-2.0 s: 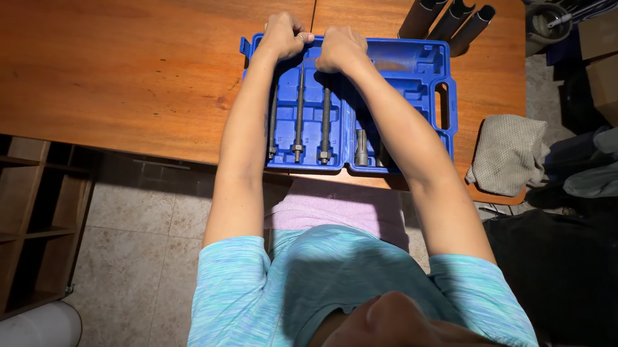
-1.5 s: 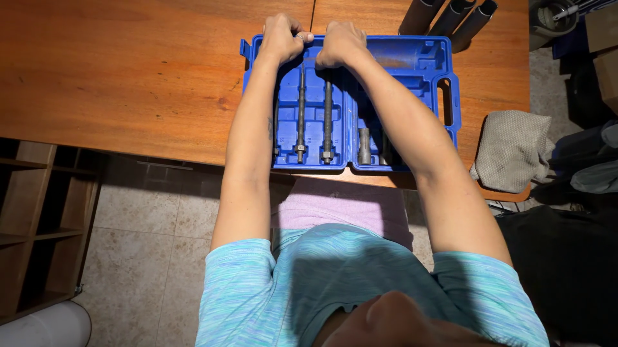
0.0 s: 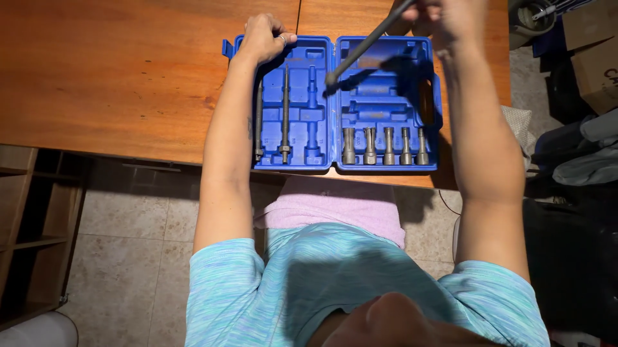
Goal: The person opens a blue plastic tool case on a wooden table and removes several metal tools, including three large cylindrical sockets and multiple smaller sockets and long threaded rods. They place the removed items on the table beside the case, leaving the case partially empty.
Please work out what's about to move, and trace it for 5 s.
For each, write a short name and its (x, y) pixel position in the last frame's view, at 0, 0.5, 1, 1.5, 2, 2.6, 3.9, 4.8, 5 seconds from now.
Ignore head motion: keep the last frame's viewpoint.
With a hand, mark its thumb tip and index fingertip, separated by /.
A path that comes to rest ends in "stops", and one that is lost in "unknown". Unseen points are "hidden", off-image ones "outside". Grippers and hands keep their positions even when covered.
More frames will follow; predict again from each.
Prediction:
thick dark threaded rod: (367, 43) (439, 9) (369, 6) (311, 9) (313, 27) (309, 27) (295, 31) stops
medium dark threaded rod: (286, 114) (286, 114) (286, 114) (286, 114) (286, 114) (286, 114) (270, 127) (263, 124) (265, 124)
left hand: (293, 37)/(283, 32) (289, 40)/(278, 35) (286, 41)/(277, 37) (287, 43)/(276, 42) (286, 43)/(277, 43) (220, 35)/(212, 29) (226, 50)/(223, 47) stops
right hand: outside outside outside outside (355, 29)/(348, 23) (352, 17)/(347, 10) (276, 78)/(284, 75) (263, 64)/(271, 62) (267, 64)/(273, 63)

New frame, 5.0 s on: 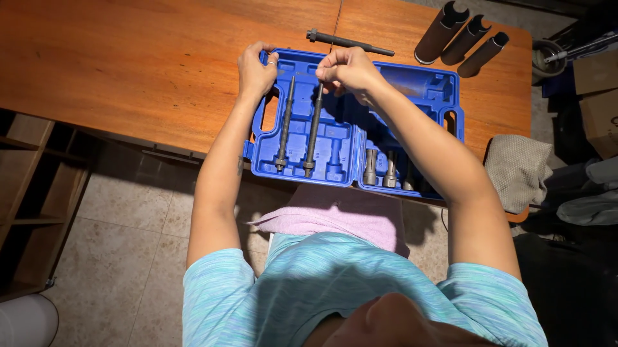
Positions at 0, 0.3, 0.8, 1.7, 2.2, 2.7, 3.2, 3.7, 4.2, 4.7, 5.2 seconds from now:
medium dark threaded rod: (315, 126) (318, 128) (353, 27) (352, 32) (350, 42) (349, 42) (354, 39) stops
right hand: (317, 72)/(322, 73) (326, 73)/(328, 76) outside (395, 29)/(395, 25) (384, 49)/(379, 42) (381, 36)/(378, 30) (301, 83)/(296, 78) (294, 77)/(297, 79) (290, 82)/(303, 81) (282, 70)/(293, 71) (300, 61)/(300, 66)

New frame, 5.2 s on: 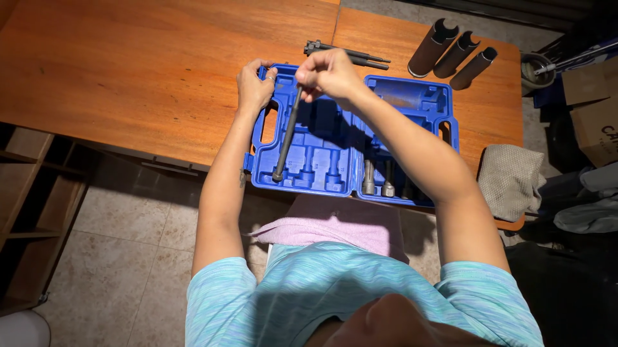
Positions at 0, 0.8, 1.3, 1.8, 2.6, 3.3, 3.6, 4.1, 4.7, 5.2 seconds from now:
thin dark threaded rod: (290, 131) (353, 35) (348, 55) (348, 72) (349, 83) (347, 76) (345, 54) (342, 51) (341, 63) (341, 62)
small metal hex nut: (277, 177) (277, 177) (277, 177) (279, 177) (281, 110) (295, 97) (295, 54) (311, 45) (306, 55) (306, 55)
left hand: (274, 68)/(270, 66) (278, 67)/(273, 63) (275, 168)/(282, 161) (268, 175)/(281, 169) (289, 119)/(281, 103) (298, 105)/(292, 91) (294, 60)/(292, 49) (303, 46)/(304, 39) (305, 55)/(305, 45) (303, 55)/(303, 45)
right hand: (298, 73)/(299, 77) (409, 15)/(410, 19) (402, 27)/(405, 25) (399, 34)/(398, 42) (407, 42)/(404, 48) (405, 44)/(402, 49) (402, 47)/(402, 48) (383, 59)/(385, 53) (381, 64)/(383, 62) (384, 62)/(387, 60)

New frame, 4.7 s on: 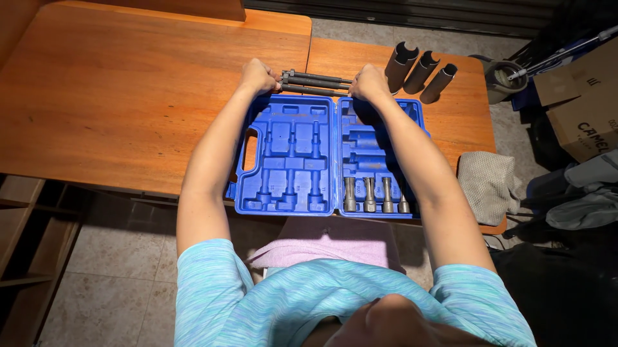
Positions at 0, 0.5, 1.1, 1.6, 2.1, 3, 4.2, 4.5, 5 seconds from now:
small metal hex nut: (279, 87) (279, 87) (290, 102) stops
small steel collet socket: (350, 194) (350, 194) (350, 194) (350, 194) (354, 205) (355, 209) (358, 210) stops
left hand: (278, 87)/(277, 77) (276, 87)/(275, 78) (304, 157)/(293, 150) (353, 240)/(341, 188) (356, 239)/(347, 187) stops
right hand: (352, 90)/(354, 88) (355, 88)/(357, 86) (369, 148)/(370, 143) (362, 196)/(358, 184) (353, 195)/(361, 186) (352, 186)/(362, 188) (358, 241)/(356, 189) stops

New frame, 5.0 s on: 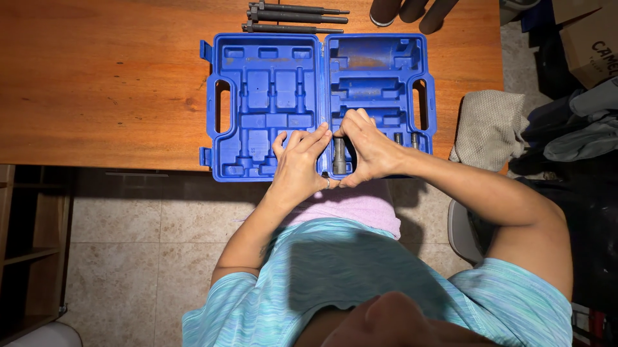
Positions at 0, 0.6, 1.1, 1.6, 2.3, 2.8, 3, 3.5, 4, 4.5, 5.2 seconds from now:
blue plastic tool case: (323, 105) (323, 105) (323, 105) (323, 105) (323, 105) (315, 101) (315, 95) (314, 133) (307, 107) (311, 109) (316, 107)
large dark cylindrical socket: (385, 11) (385, 11) (385, 11) (385, 11) (385, 11) (385, 11) (385, 11) (364, 19) outside outside outside
left hand: (336, 187)/(329, 134) (336, 184)/(327, 131) (334, 187)/(328, 133) (334, 187)/(328, 135) (336, 185)/(330, 134) (332, 170)/(327, 124) (335, 172)/(326, 120) (329, 183)/(325, 134) (323, 177)/(318, 134) (326, 179)/(323, 135) (318, 175)/(322, 134)
right hand: (346, 187)/(340, 134) (344, 187)/(338, 133) (345, 185)/(338, 135) (344, 185)/(337, 135) (348, 183)/(338, 135) (336, 170)/(334, 157) (359, 139)/(349, 128) outside outside outside outside

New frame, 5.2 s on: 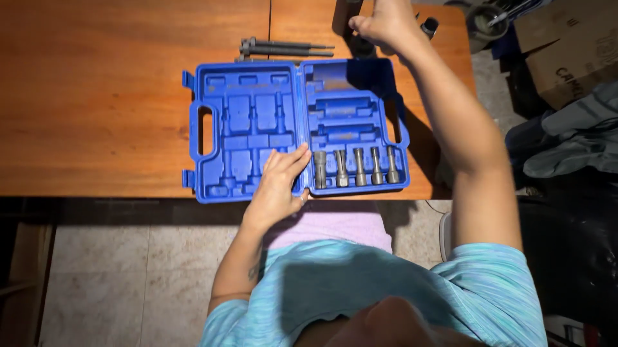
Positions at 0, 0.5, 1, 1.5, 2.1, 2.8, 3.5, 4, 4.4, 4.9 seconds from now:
small steel collet socket: (320, 169) (320, 169) (323, 170) (330, 156) (356, 47) stops
left hand: (306, 192)/(308, 152) (308, 194)/(310, 152) (308, 195)/(311, 152) (308, 194)/(312, 154) (309, 196)/(313, 156) (310, 196)/(314, 154) (339, 206)/(335, 148) (337, 201)/(335, 153) stops
right hand: (357, 24)/(363, 8) (335, 155)/(327, 132) (322, 170)/(319, 152) (331, 148)/(327, 135) (361, 39)/(361, 24) (362, 58)/(360, 39) (349, 208)/(340, 146) (346, 200)/(337, 152) (346, 199)/(344, 159) (347, 200)/(344, 147)

